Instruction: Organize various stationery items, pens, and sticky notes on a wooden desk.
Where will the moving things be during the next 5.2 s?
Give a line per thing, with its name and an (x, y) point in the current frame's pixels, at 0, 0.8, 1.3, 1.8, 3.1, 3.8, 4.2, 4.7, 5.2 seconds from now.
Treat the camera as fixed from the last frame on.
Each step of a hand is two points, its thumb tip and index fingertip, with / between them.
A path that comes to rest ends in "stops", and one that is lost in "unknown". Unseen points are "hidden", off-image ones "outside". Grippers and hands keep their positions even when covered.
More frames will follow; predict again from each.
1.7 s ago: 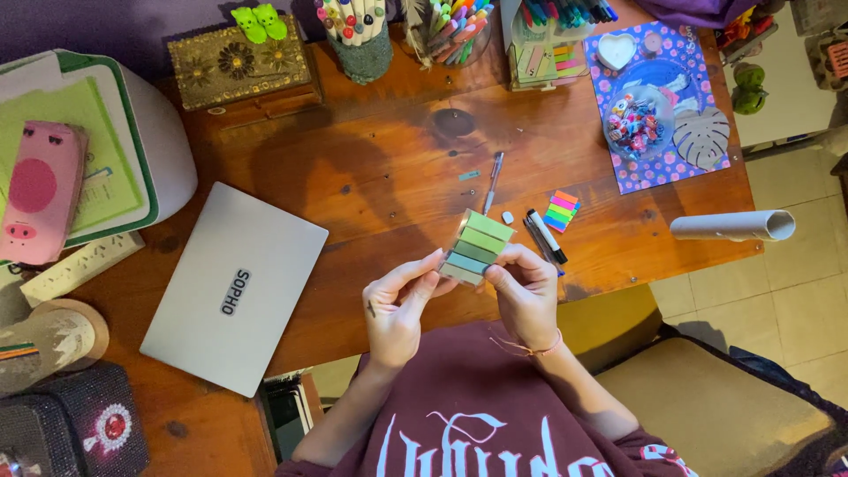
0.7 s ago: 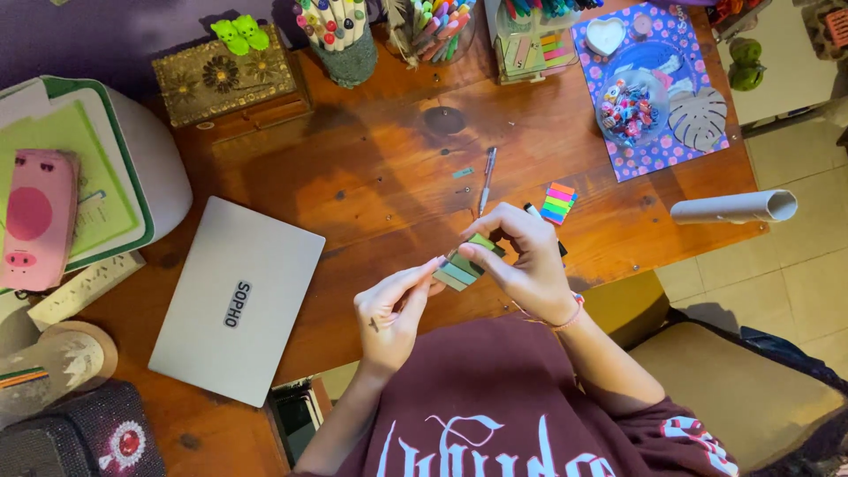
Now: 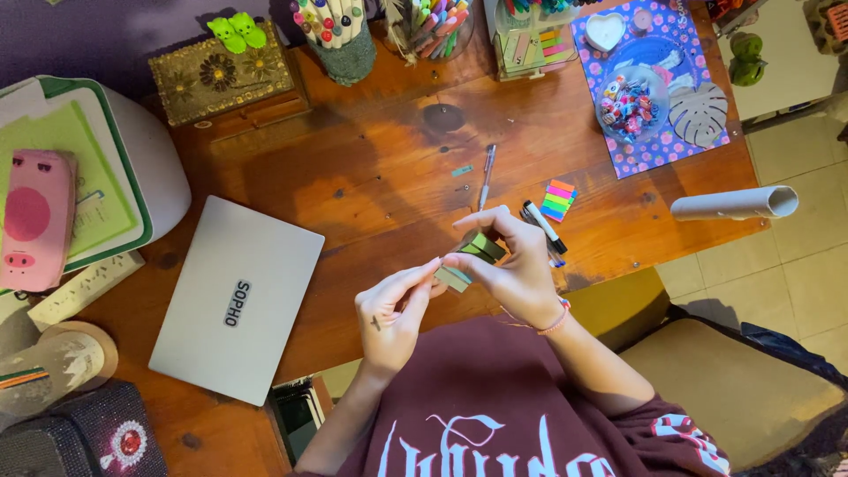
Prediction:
green and brown sticky tab pack: (469, 261) (465, 262) (461, 269) (453, 262) (445, 255) (424, 323) (440, 315) (513, 278) (537, 261)
left hand: (429, 277)/(439, 262) (445, 267)/(448, 254) (444, 272)/(451, 260) (435, 265)/(438, 250) (438, 270)/(434, 246) (401, 316)/(408, 324) (415, 315)/(429, 307) (497, 283)/(495, 255) (521, 267)/(509, 241)
right hand: (450, 256)/(460, 227) (443, 257)/(452, 239) (458, 242)/(466, 240) (467, 241)/(465, 238) (460, 254)/(463, 228) (444, 336)/(446, 332) (472, 327)/(472, 317) (532, 274)/(538, 259) (561, 259)/(565, 243)

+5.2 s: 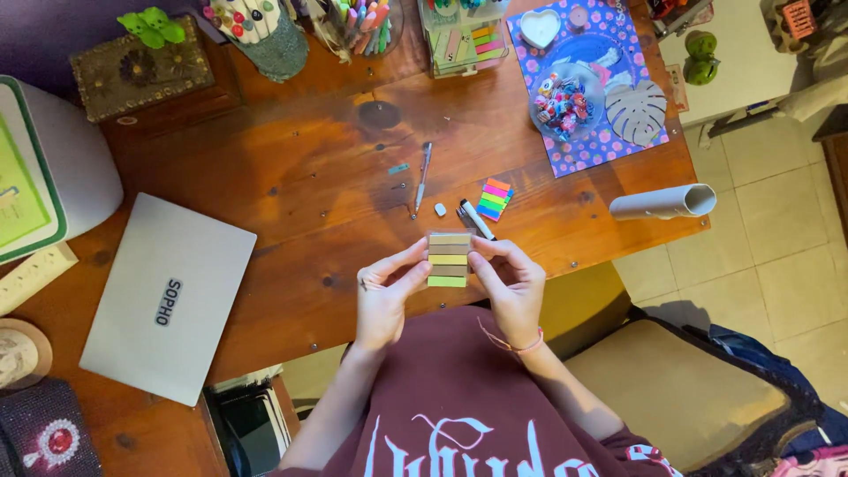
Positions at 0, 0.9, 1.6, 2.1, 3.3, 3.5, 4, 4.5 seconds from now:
green and brown sticky tab pack: (448, 260) (431, 282) (406, 316) (419, 281) (413, 259) (417, 261) (418, 282) (420, 283)
left hand: (433, 265)/(422, 239) (413, 286)/(409, 246) (396, 289)/(400, 283) (398, 260)/(402, 256) (377, 244)/(386, 239) (385, 253)/(387, 236) (391, 274)/(395, 260) (390, 274)/(395, 267)
right hand: (472, 256)/(474, 241) (459, 262)/(457, 257) (436, 287)/(426, 293) (400, 297)/(398, 273) (407, 273)/(409, 271) (412, 279)/(417, 276) (406, 301)/(406, 293) (413, 296)/(413, 296)

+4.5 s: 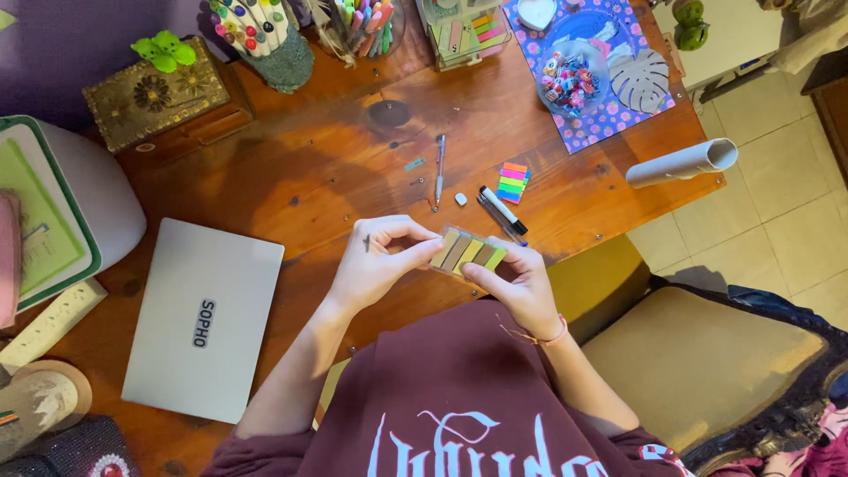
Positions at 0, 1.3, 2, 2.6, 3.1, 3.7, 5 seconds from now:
green and brown sticky tab pack: (468, 253) (464, 255) (463, 265) (463, 275) (462, 259) (448, 250) (515, 191)
left hand: (438, 247)/(442, 240) (431, 243)/(437, 250) (431, 259)/(438, 259) (440, 267)/(445, 267) (433, 256)/(441, 257) (416, 240)/(422, 244) (492, 178)/(491, 171)
right hand: (462, 266)/(462, 266) (478, 269)/(482, 267) (475, 276)/(482, 254) (481, 262)/(495, 268) (463, 270)/(475, 270) (450, 262)/(463, 264) (526, 192)/(534, 186)

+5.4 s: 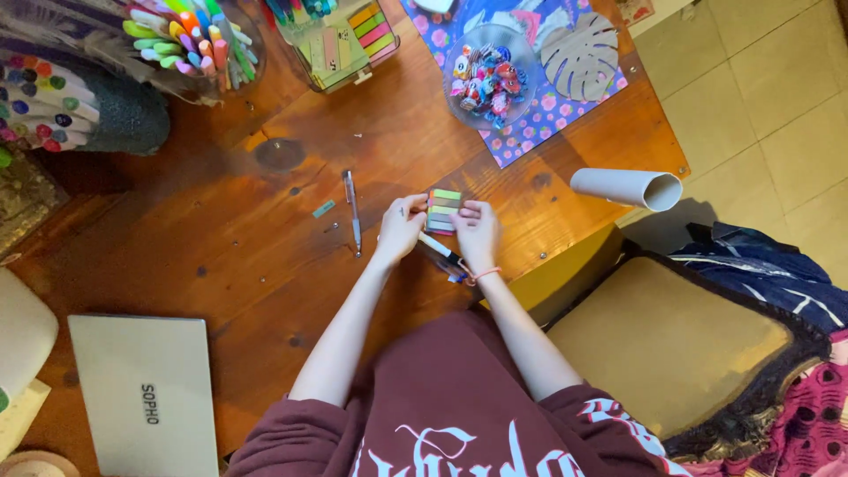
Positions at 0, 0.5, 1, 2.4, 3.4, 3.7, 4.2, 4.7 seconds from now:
green and brown sticky tab pack: (444, 211) (439, 209) (436, 214) (393, 40) (486, 216) (495, 213) (518, 217) (520, 218)
clear plastic organizer drawer: (347, 46) (347, 46) (347, 46) (344, 56) (415, 187) (418, 174) stops
pale green sticky note stack: (333, 54) (333, 54) (333, 54) hidden (410, 199) (416, 194) (431, 185) (399, 178)
left hand: (425, 215)/(428, 199) (423, 221)/(424, 199) (424, 220)/(424, 209) (368, 72)/(363, 53) (412, 211)/(402, 190) (406, 213)/(410, 177) (437, 177)/(433, 178) (436, 175)/(444, 167)
right hand: (450, 215)/(466, 204) (437, 219)/(458, 202) (433, 223)/(438, 209) (396, 46)/(404, 28) (485, 225)/(498, 213) (494, 223)/(507, 213) (514, 224)/(529, 215) (514, 223)/(532, 217)

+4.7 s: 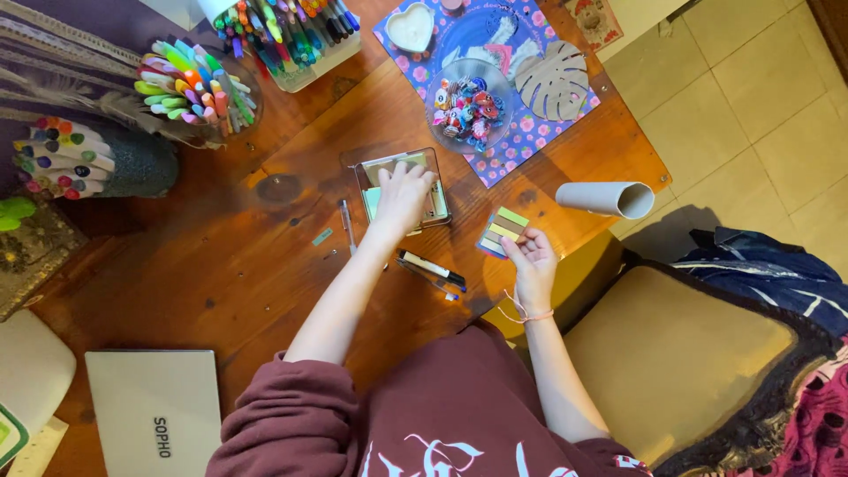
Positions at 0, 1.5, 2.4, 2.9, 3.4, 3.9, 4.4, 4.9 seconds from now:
green and brown sticky tab pack: (504, 232) (458, 201) (419, 205) (408, 180) (363, 107) (358, 105) hidden hidden
clear plastic organizer drawer: (404, 189) (404, 189) (404, 189) (384, 177) (340, 111) (332, 110) (313, 82) (314, 80)
pale green sticky note stack: (387, 201) (396, 206) (384, 215) (371, 195) (330, 127) (324, 125) (307, 93) hidden
left hand: (422, 196)/(429, 188) (417, 191)/(416, 176) (346, 250)/(347, 239) (359, 222)/(349, 201) (319, 150)/(312, 136) (311, 151)/(304, 134) (292, 116)/(265, 90) (286, 106)/(262, 75)
right hand: (499, 237)/(516, 231) (459, 208)/(469, 193) (454, 214)/(453, 209) (432, 206)/(439, 187) (388, 129)/(395, 115) (386, 122)/(391, 108) (370, 93)/(378, 63) (372, 83)/(367, 47)

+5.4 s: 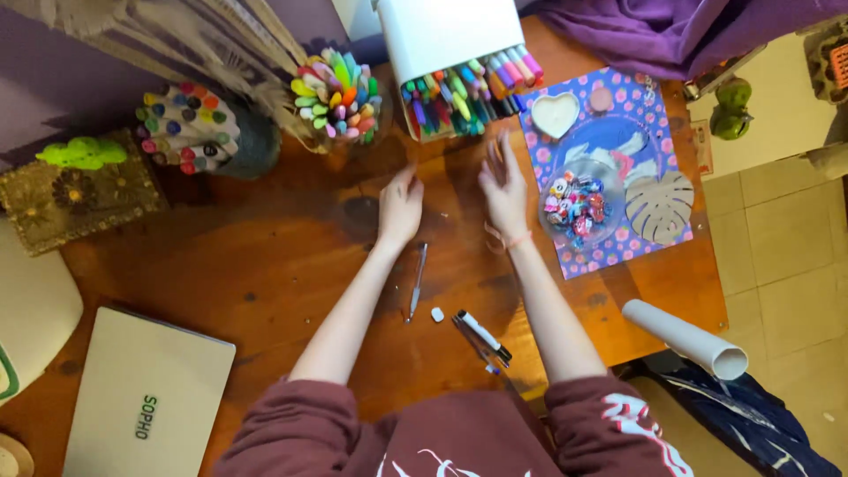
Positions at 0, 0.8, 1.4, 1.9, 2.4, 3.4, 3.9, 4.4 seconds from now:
silver mechanical pencil: (417, 281) (411, 288) (427, 340) (391, 389) outside (104, 285) (101, 320) outside
black and white marker: (485, 337) (467, 334) (509, 320) (458, 332) (435, 358) (343, 381) (294, 368) (297, 369)
clear ballpoint pens with blue cap: (477, 347) (477, 347) (477, 347) (440, 335) (417, 362) (314, 379) (263, 351) (268, 353)
wooden jewelry box drawer: hidden hidden hidden hidden (48, 277) (120, 255) (133, 258) (72, 275)
left hand: (418, 179)/(419, 163) (410, 300)/(399, 292) (431, 341)/(438, 338) (418, 370)/(422, 381) (252, 416)/(264, 409) (140, 254)/(167, 251) (149, 284)/(171, 281) (70, 312)/(95, 317)
right hand: (480, 175)/(504, 135) (467, 341)/(483, 327) (496, 330)/(498, 321) (445, 348)/(465, 341) (416, 363)/(426, 358) (319, 377)/(319, 371) (270, 351)/(271, 343) (274, 351)/(277, 347)

